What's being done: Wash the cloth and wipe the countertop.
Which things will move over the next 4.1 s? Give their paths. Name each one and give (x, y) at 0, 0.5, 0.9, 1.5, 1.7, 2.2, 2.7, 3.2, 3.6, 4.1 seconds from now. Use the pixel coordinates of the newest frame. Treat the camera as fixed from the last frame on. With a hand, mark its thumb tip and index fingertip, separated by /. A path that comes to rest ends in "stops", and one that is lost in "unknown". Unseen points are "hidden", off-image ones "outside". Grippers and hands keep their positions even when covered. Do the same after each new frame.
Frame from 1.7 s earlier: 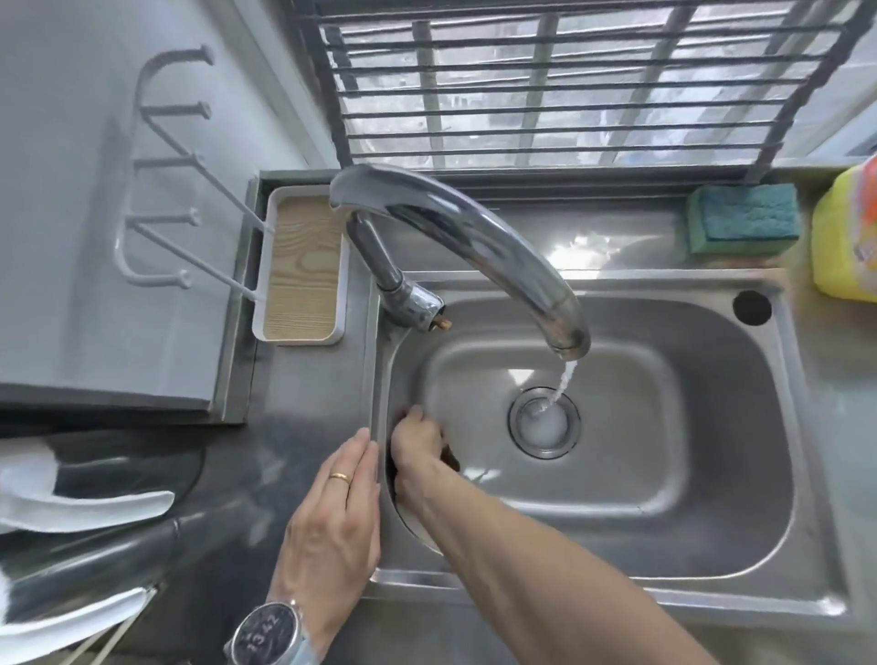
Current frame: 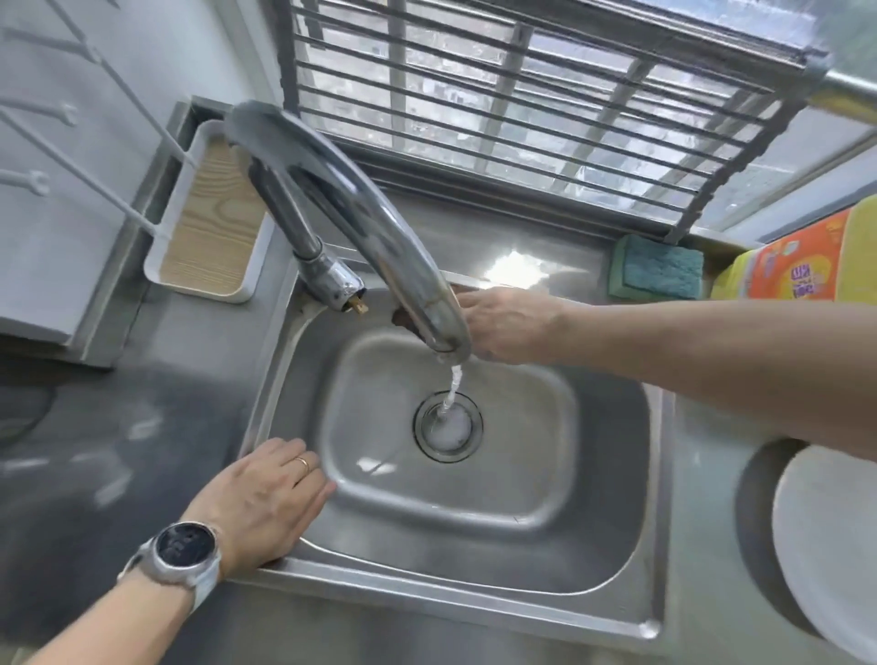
dark brown cloth: (415, 315) (509, 369) (477, 466) (487, 393) (541, 449) (430, 399) (458, 421) (438, 414) (466, 441) (453, 430)
left hand: (333, 480)/(311, 496) (330, 477)/(309, 495) (336, 476)/(309, 496) (336, 475)/(309, 496) (336, 476)/(310, 498) (379, 405)/(383, 411) (421, 412)/(419, 413) (478, 419)/(462, 410) (435, 400)/(466, 380) (444, 441)/(430, 419)
right hand: (470, 334)/(435, 322) (472, 396)/(464, 364) (445, 487)/(428, 477) (469, 412)/(452, 373) (530, 482)/(544, 435) (448, 384)/(440, 377) (508, 414)/(486, 397) (481, 433)/(463, 436) (459, 395)/(421, 457) (456, 471)/(475, 454)

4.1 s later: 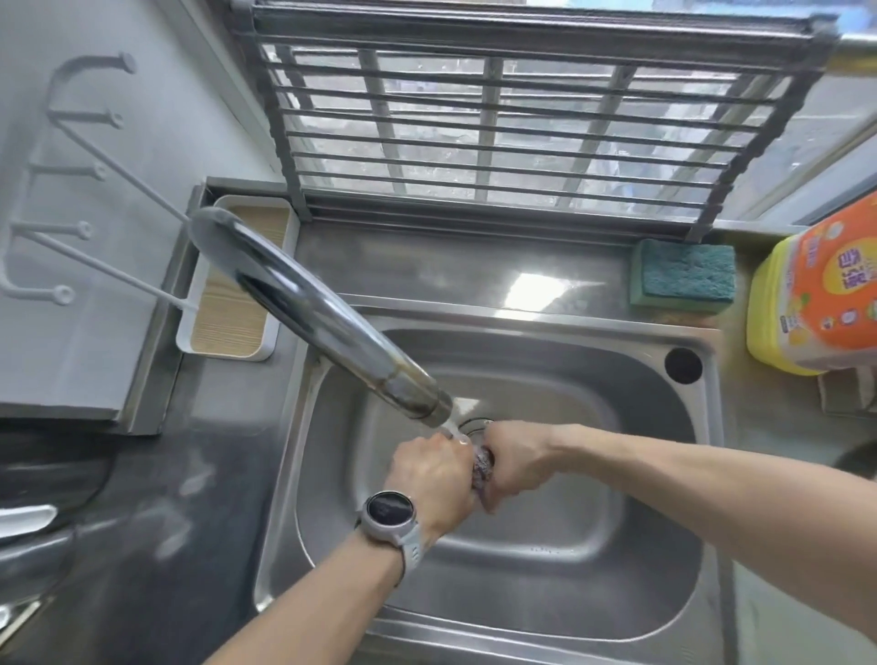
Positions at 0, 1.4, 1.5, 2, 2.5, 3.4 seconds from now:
dark brown cloth: (481, 465) (449, 449) (465, 461) (513, 438) (479, 545) (505, 535)
left hand: (473, 476)/(458, 453) (426, 454)/(427, 455) (432, 479)/(430, 467) (450, 446)/(445, 433) (444, 482)/(483, 525) (421, 584)/(398, 546)
right hand: (486, 508)/(504, 490) (461, 439)/(455, 420) (478, 439)/(485, 418) (559, 420)/(562, 406) (486, 490)/(467, 500) (595, 507)/(590, 479)

